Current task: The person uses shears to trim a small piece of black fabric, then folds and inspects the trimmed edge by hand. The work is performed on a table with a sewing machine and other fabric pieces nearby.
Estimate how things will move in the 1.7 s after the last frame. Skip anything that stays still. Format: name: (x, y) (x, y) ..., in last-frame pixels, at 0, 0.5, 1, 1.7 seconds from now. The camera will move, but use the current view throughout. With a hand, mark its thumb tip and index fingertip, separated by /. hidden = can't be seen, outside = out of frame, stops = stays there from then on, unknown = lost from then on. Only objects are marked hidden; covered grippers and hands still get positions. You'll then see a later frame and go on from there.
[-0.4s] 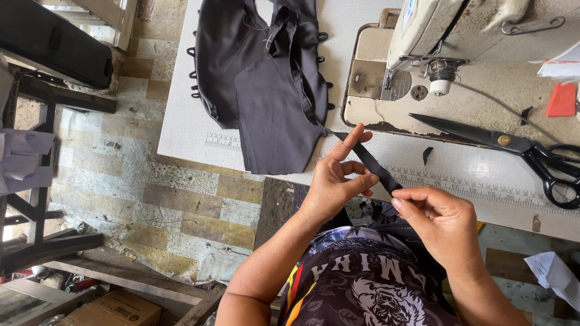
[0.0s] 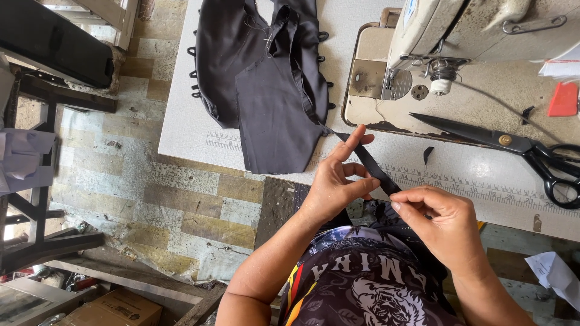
left hand: (378, 183)/(363, 125) (380, 186)/(363, 125) (385, 194)/(371, 130) (379, 184)/(366, 129)

